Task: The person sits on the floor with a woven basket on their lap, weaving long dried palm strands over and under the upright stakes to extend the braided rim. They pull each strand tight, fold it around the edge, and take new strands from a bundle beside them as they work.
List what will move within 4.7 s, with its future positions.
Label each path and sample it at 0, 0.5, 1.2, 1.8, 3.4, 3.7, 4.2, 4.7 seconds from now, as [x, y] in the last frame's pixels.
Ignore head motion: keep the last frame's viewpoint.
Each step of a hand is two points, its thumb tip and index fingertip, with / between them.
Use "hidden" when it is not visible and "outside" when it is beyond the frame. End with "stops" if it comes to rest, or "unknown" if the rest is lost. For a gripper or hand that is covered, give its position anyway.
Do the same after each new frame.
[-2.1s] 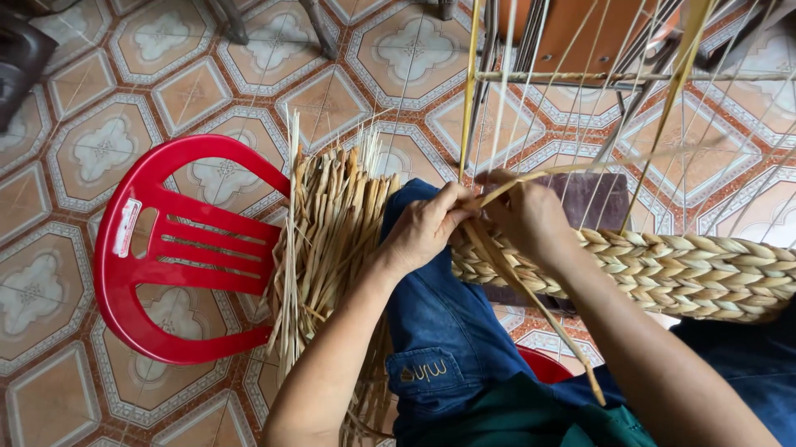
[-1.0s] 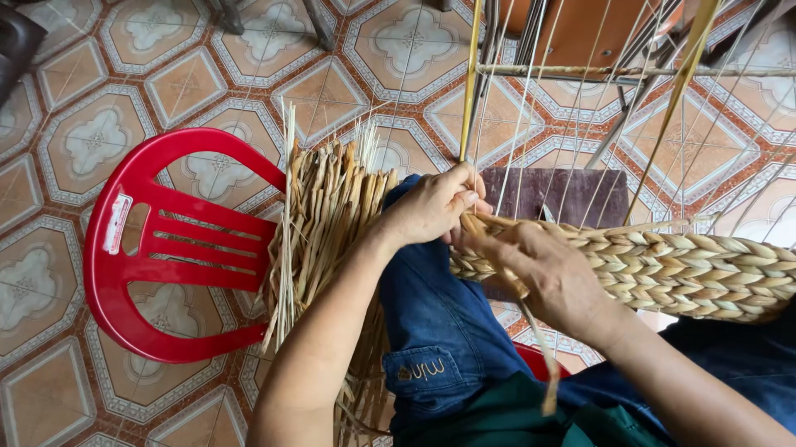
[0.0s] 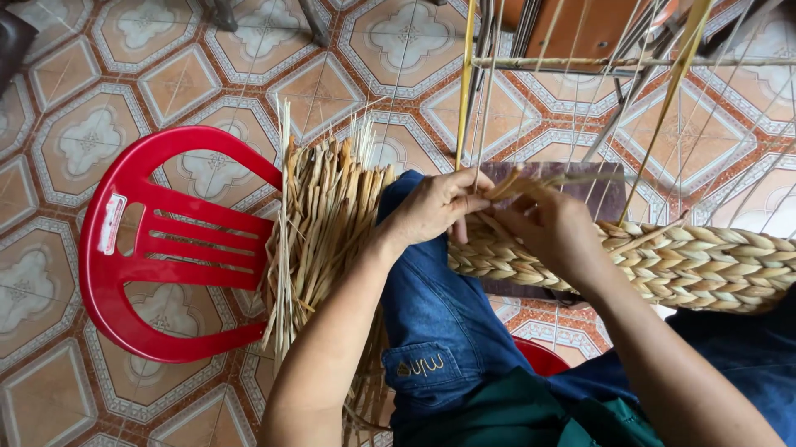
woven basket panel with upright stakes: [628, 264] [631, 265] [630, 261] [636, 268] [585, 257] [603, 259] [603, 259] [623, 260]
short dried palm strand: [541, 183] [522, 266] [512, 236] [519, 224] [544, 242] [544, 242] [544, 242] [585, 242]
thin dried palm strand: [628, 246] [594, 170] [593, 219] [598, 122] [559, 236] [559, 236] [559, 236] [617, 247]
long dried palm strand: hidden hidden hidden hidden hidden [336, 181] [550, 205] [535, 223]
left hand: [487, 205]/[497, 196] [496, 207]/[493, 205] [504, 211]/[490, 179] [494, 204]/[491, 200] [311, 227]/[306, 227] [331, 224]/[328, 220] [394, 231]/[396, 218] [511, 217]/[510, 204]
right hand: [514, 212]/[517, 202] [533, 214]/[520, 204] [514, 265]/[528, 245] [530, 201]/[532, 199] [673, 253]/[678, 237] [581, 249]/[566, 229] [671, 175]/[658, 166] [770, 217]/[769, 206]

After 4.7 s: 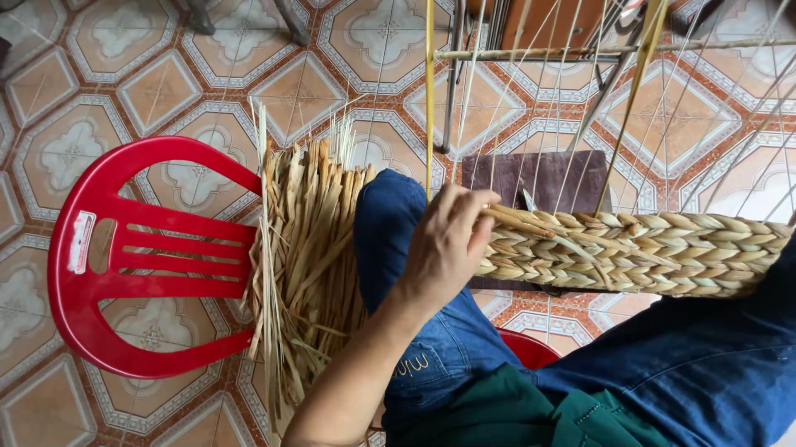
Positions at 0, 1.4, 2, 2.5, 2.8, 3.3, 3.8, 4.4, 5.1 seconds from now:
short dried palm strand: [560, 240] [530, 255] [525, 225] [533, 208] [568, 182] [549, 249] [550, 250] [551, 220] [572, 287]
thin dried palm strand: [597, 240] [371, 280] [512, 221] [522, 215] [514, 188] [556, 171] [541, 213] [538, 228] [565, 174]
long dried palm strand: [516, 217] [679, 258] [706, 267] [709, 285] [720, 292] [726, 337] [750, 339] [724, 231] [732, 135]
left hand: [492, 212]/[490, 199] [484, 222]/[482, 215] [506, 206]/[510, 205] [507, 207]/[516, 201] [498, 200]/[494, 203] [520, 201]/[521, 202] [514, 187]/[516, 180] [530, 223]/[532, 216] [528, 197]/[532, 192]
right hand: [750, 202]/[749, 190] [498, 207]/[502, 197] [527, 231]/[531, 222] [534, 224]/[542, 200] [534, 231]/[526, 213] [547, 222]/[533, 209] [551, 230]/[556, 208] [572, 214]/[571, 198] [626, 192]/[600, 190]

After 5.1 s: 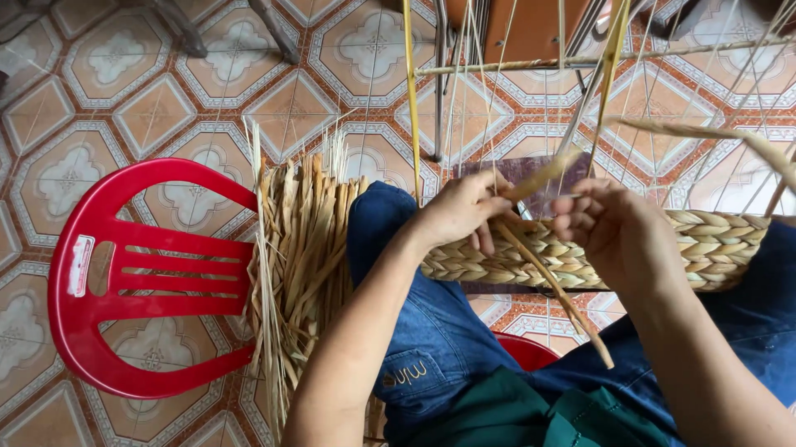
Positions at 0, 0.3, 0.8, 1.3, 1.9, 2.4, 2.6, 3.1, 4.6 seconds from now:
short dried palm strand: [550, 283] [548, 296] [546, 289] [538, 205] [549, 174] [551, 234] [538, 223] [529, 247] [563, 267]
thin dried palm strand: [541, 176] [535, 264] [526, 243] hidden hidden hidden hidden hidden hidden
long dried palm strand: [690, 130] [699, 189] [682, 213] [701, 222] [685, 251] [713, 249] [706, 249] [701, 266] [760, 237]
left hand: [509, 200]/[513, 195] [519, 214]/[535, 197] [518, 193]/[508, 168] [529, 222]/[535, 214] [515, 201]/[518, 193] [545, 216]/[536, 205] [542, 206]/[541, 204] [537, 193]/[528, 183] [552, 196]/[557, 196]
right hand: [599, 190]/[575, 189] [605, 217]/[614, 191] [519, 255]/[543, 213] [548, 220]/[539, 206] [587, 179]/[573, 183] [551, 227]/[560, 197] [539, 229]/[564, 213] [556, 279]/[558, 259] [630, 236]/[647, 228]

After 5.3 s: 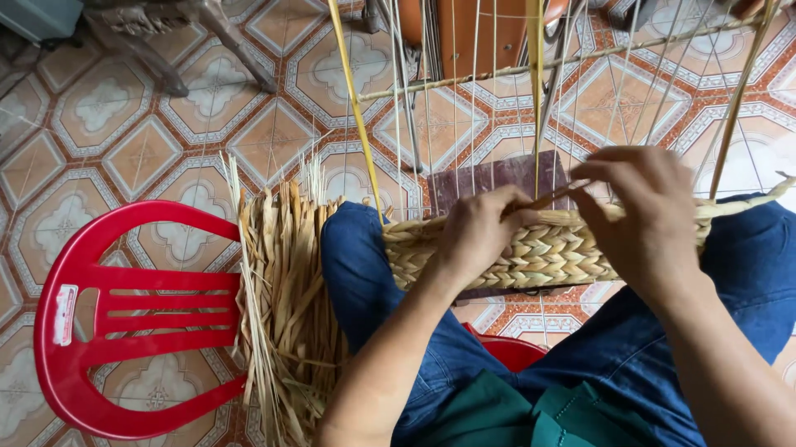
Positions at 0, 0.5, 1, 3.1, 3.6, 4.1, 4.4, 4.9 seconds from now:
short dried palm strand: [547, 199] [520, 182] [542, 211] hidden hidden hidden hidden hidden
long dried palm strand: [709, 210] [680, 204] [686, 220] [638, 314] [614, 290] [607, 287] [606, 288] [603, 230]
thick dried palm strand: hidden hidden hidden hidden [719, 246] [713, 245] [721, 243] [751, 249]
left hand: [535, 218]/[534, 215] [518, 201]/[514, 203] [523, 201]/[531, 201] [518, 227]/[518, 213] [521, 195]/[525, 199] [513, 195]/[521, 207] [520, 199]/[524, 214] [530, 228]/[555, 198]
right hand: [571, 196]/[578, 183] [546, 204]/[543, 189] [551, 189]/[553, 155] unknown

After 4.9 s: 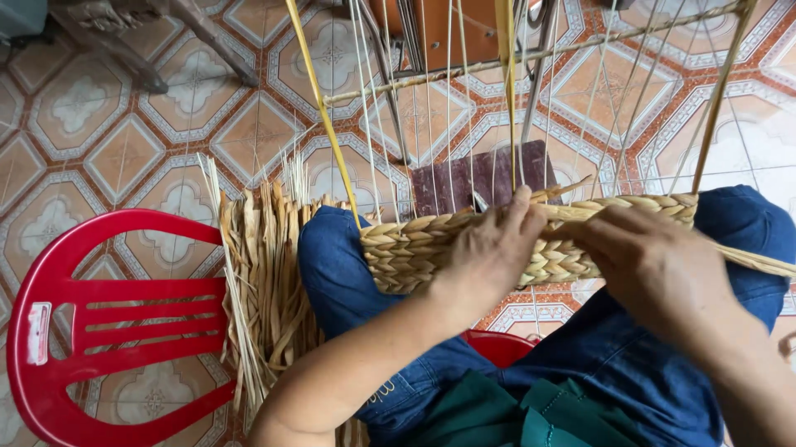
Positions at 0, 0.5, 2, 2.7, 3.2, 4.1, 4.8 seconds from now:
long dried palm strand: [585, 236] [635, 130] [716, 203] [581, 269] [581, 254] [662, 127] [675, 219]
thick dried palm strand: [734, 255] [763, 337] [729, 219] [695, 173] [731, 219] [748, 245] [678, 299]
left hand: [513, 232]/[537, 202] [514, 213]/[519, 211] [553, 220]/[544, 229] [541, 210]/[543, 210] [549, 212]/[557, 203] [556, 210]/[547, 210] [576, 218]/[588, 211]
right hand: [569, 251]/[567, 233] [571, 215]/[554, 197] [564, 231]/[569, 207] [640, 216]/[615, 218] [578, 230]/[575, 210] [595, 218]/[585, 202] [643, 227]/[642, 200]

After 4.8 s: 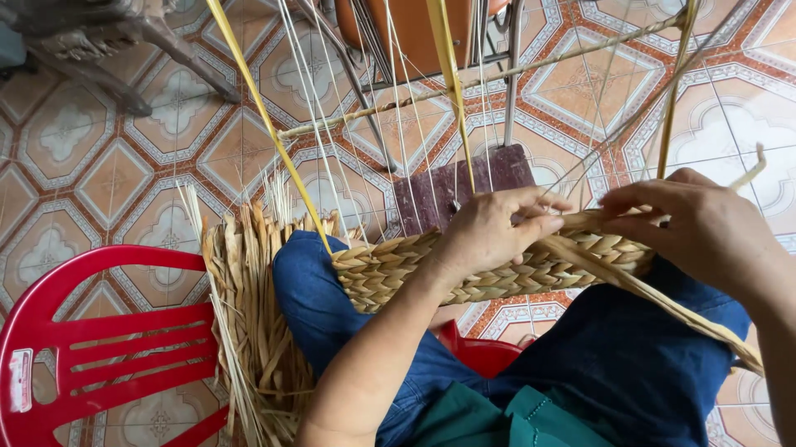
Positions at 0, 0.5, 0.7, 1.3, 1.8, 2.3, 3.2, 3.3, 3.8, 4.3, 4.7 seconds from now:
long dried palm strand: [647, 214] [649, 201] [649, 201] [696, 213] [652, 271] [638, 260] [633, 148] [702, 127] [626, 212] [644, 220] [693, 244]
thick dried palm strand: [653, 296] [595, 256] [606, 235] [671, 153] [622, 220] [632, 214] [622, 251] [631, 254] [654, 255] [727, 236] [744, 130]
left hand: [548, 220]/[560, 212] [527, 224]/[520, 208] [537, 221]/[533, 182] [537, 212]/[536, 202] [550, 204]/[555, 207] [539, 206]/[534, 191] [562, 205]/[560, 204] [568, 207]/[567, 205] [573, 200]/[571, 196] [619, 236]/[603, 215] [584, 212]/[581, 205]
right hand: [616, 224]/[613, 196] [597, 262]/[610, 237] [606, 250]/[604, 223] [577, 208]/[571, 189] [649, 199]/[645, 179] [656, 231]/[670, 215] [658, 172]/[640, 183] [661, 191]/[635, 193] [642, 218]/[668, 211] [666, 241]/[668, 220] [615, 203]/[610, 173]

